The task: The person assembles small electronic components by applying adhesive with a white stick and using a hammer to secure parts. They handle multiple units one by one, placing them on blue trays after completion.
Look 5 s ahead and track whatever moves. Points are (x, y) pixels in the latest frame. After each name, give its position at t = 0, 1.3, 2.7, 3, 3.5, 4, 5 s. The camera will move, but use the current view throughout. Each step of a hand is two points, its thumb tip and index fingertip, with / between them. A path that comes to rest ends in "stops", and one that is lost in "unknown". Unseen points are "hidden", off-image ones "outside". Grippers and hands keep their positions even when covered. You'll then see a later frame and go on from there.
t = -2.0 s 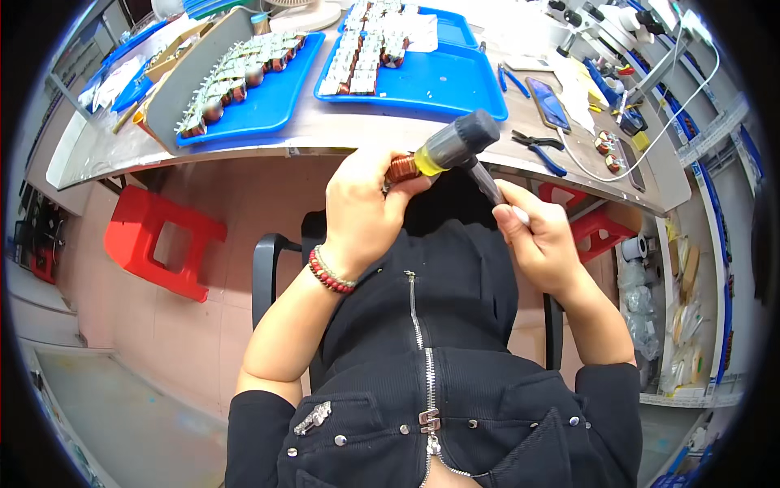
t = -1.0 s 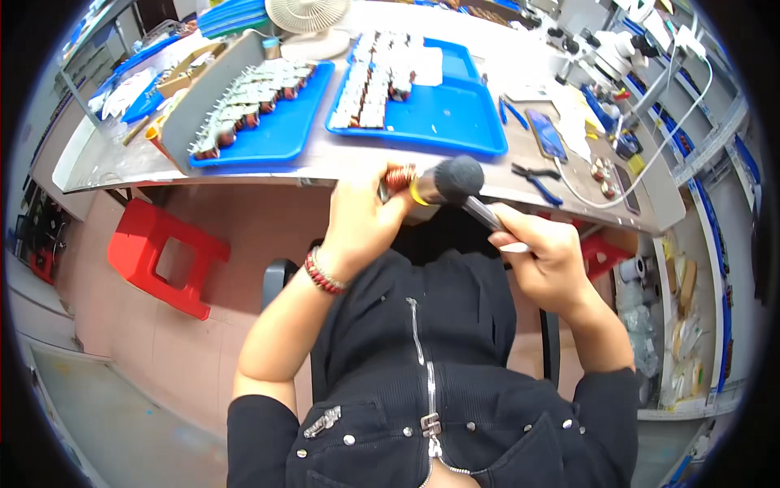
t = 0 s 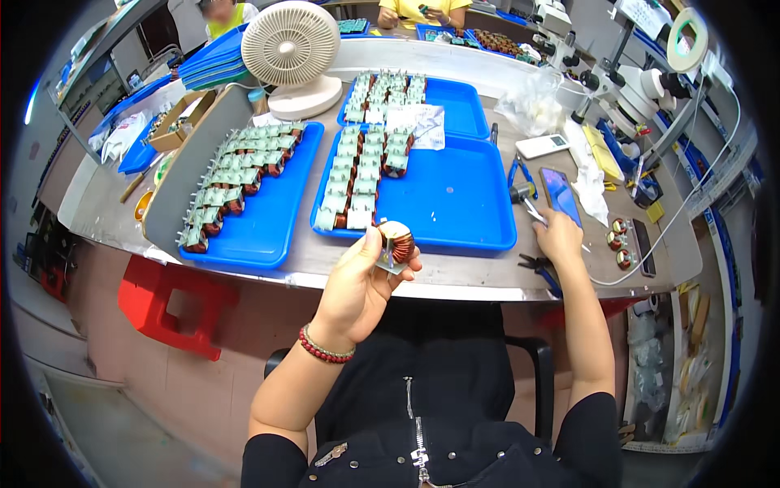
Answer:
black-handled mallet: (539, 217) (553, 244) (553, 244) (553, 244) (553, 244) (553, 244) (534, 223)
white pointed stick: (536, 216) (471, 213) hidden (489, 173) (476, 192) (460, 206) (451, 190)
copper coil with green base: (395, 244) (434, 177) (433, 203) (442, 206) (443, 211) (442, 213) (454, 205)
left hand: (368, 226)/(405, 232) (421, 174)/(409, 148) (444, 222)/(436, 192) (452, 223)/(431, 205) (441, 231)/(447, 192) (440, 229)/(446, 197) (455, 196)/(459, 190)
right hand: (539, 226)/(544, 214) (453, 195)/(446, 177) (481, 153)/(476, 144) (484, 156)/(473, 173) (461, 197)/(462, 199) (448, 212)/(454, 210) (527, 230)/(535, 223)

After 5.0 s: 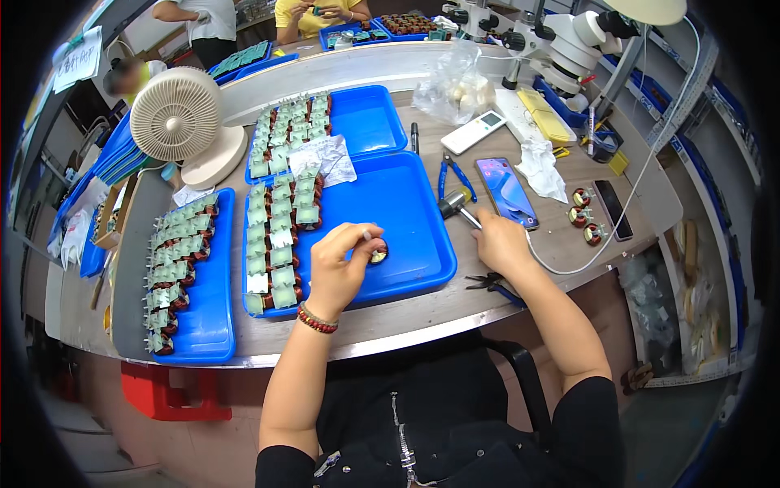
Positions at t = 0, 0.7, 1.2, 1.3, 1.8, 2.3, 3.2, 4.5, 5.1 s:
black-handled mallet: (480, 227) (424, 202) (452, 195) (491, 196) (492, 244) (505, 252) stops
white pointed stick: (367, 235) (378, 233) (379, 235) (387, 232) (385, 237) (380, 235) (384, 226) (411, 230) (398, 232)
left hand: (374, 241)/(376, 233) (385, 240)/(385, 240) (384, 241)/(385, 243) (386, 238)/(387, 239) (389, 240)/(390, 234) (389, 264)/(376, 235) (354, 261)/(360, 210) (355, 253)/(350, 212) (362, 238)/(369, 233)
right hand: (475, 236)/(482, 224) (432, 230)/(419, 195) (460, 214)/(450, 200) (485, 212)/(478, 194) (473, 236)/(474, 211) (372, 252)/(373, 246) (382, 264)/(359, 216) (372, 267)/(371, 211) (370, 285)/(355, 228)

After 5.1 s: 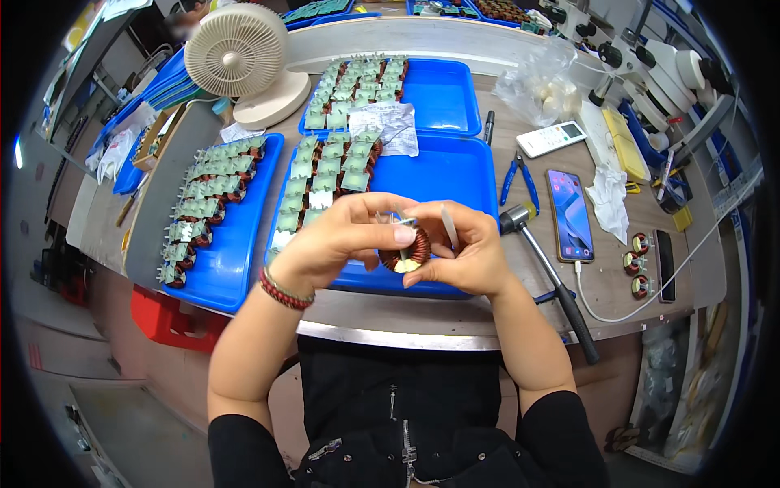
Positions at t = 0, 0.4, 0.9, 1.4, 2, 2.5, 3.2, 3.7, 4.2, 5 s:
white pointed stick: (450, 228) (436, 206) (444, 214) (445, 212) (448, 210) (442, 235) (451, 240) (452, 257) (451, 254) (444, 224)
copper coil with green base: (403, 245) (355, 213) (367, 206) (352, 199) stops
copper coil with green base: (235, 185) (235, 185) (235, 185) (235, 185) (240, 188) (376, 237) (404, 237) (408, 235) (410, 231) (412, 220)
left hand: (409, 226)/(418, 220) (351, 223)/(355, 198) (364, 204)/(383, 191) (358, 212)/(368, 172) (247, 188)/(245, 180) (376, 226)/(378, 200) (396, 266)/(386, 202) (403, 266)/(386, 201) (406, 255)/(395, 196) (395, 236)/(392, 195)
right hand: (403, 277)/(404, 210) (415, 226)/(416, 200) (423, 227)/(421, 210) (425, 225)/(423, 208) (426, 221)/(427, 204) (398, 274)/(398, 201) (406, 267)/(409, 212) (411, 256)/(411, 222) (410, 253)/(416, 216) (411, 254)/(416, 201)

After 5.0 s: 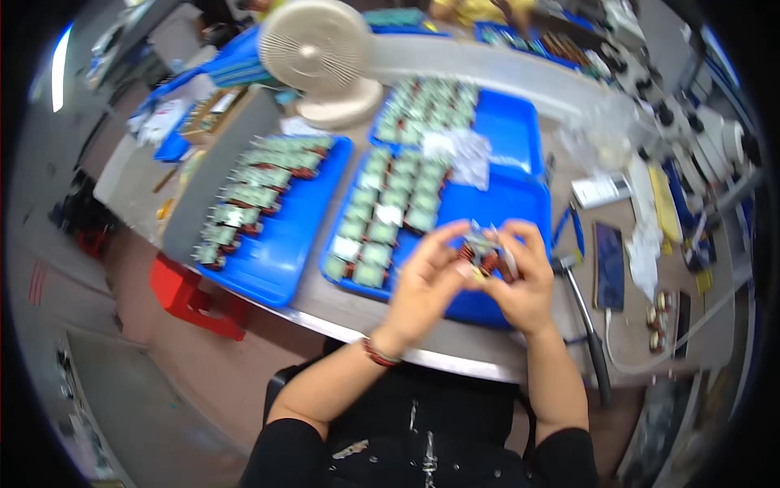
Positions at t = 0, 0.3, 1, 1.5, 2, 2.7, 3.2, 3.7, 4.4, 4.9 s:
white pointed stick: (508, 261) (513, 278) (521, 260) (527, 283) (569, 295) (531, 336) (506, 347) (516, 332) (521, 336) (509, 346)
copper coil with green base: (483, 253) (484, 263) (479, 259) (489, 268) (452, 259) (453, 278) (457, 271) (461, 267) (477, 271) (463, 262)
left hand: (464, 265)/(465, 224) (457, 268)/(464, 225) (458, 257)/(471, 224) (458, 256)/(492, 230) (419, 249)/(453, 218) (404, 247)/(469, 229) (419, 258)/(462, 235) (425, 247)/(469, 228) (435, 249)/(481, 229) (414, 241)/(466, 220)
right hand: (471, 283)/(487, 234) (467, 298)/(485, 247) (473, 288)/(491, 226) (476, 292)/(500, 244) (600, 281)/(535, 246) (481, 331)/(499, 315) (459, 314)/(483, 305) (464, 305)/(483, 298) (467, 305)/(487, 297) (459, 317)/(484, 308)

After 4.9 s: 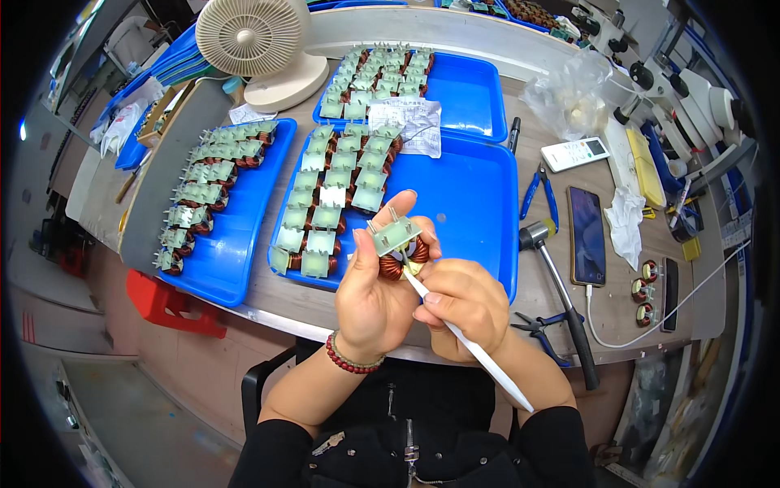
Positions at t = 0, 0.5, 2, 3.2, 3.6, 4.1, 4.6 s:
white pointed stick: (467, 339) (474, 336) (466, 251) (492, 231) (481, 228) (490, 229) (589, 261)
copper coil with green base: (401, 248) (403, 249) (433, 218) (454, 211) (448, 214) (452, 207) (432, 197)
left hand: (347, 227)/(408, 196) (354, 234)/(412, 200) (415, 193)/(435, 177) (446, 215)/(442, 182) (451, 232)/(443, 196) (461, 231)/(446, 174) (415, 181)/(441, 160)
right hand: (407, 308)/(432, 298) (415, 301)/(440, 292) (424, 258)/(445, 201) (455, 243)/(470, 197) (461, 231)/(468, 198) (465, 233)/(472, 196) (557, 224)/(565, 201)

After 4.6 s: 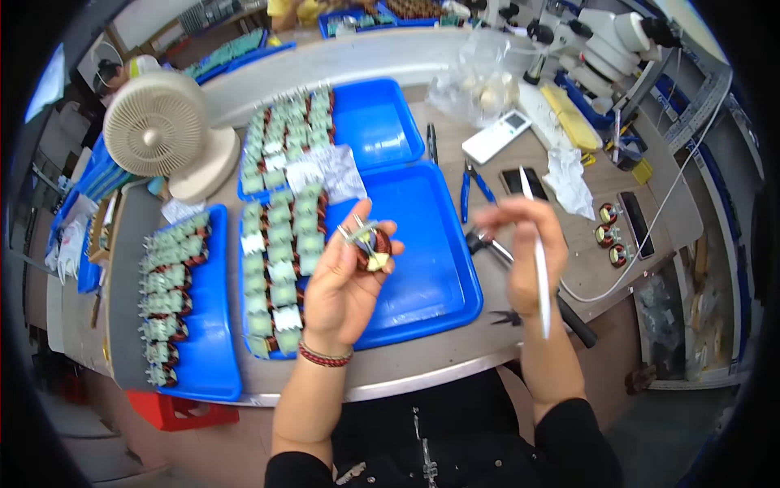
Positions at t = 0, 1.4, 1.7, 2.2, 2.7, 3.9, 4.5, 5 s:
white pointed stick: (537, 253) (553, 324) (536, 305) (470, 318) (514, 356) (548, 322) (479, 348) (444, 345)
copper coil with green base: (368, 246) (385, 250) (384, 255) (368, 266) (412, 289) (358, 275) (374, 285) (379, 285)
black-jawed pliers with dark blue handles: (512, 318) (528, 320) (499, 292) (417, 294) (472, 326) (524, 303) (473, 326) (473, 326)
left hand: (347, 241)/(365, 205) (353, 225)/(388, 217) (347, 225)/(393, 219) (328, 243)/(372, 225) (380, 267)/(401, 248) (335, 238)/(369, 225) (353, 242)/(385, 235) (356, 244)/(391, 241)
right hand: (494, 231)/(495, 205) (531, 326)/(538, 299) (498, 310)/(508, 273) (434, 315)/(444, 280) (490, 347)/(497, 317) (528, 318)/(543, 297) (448, 344)/(459, 316) (392, 331)/(406, 316)

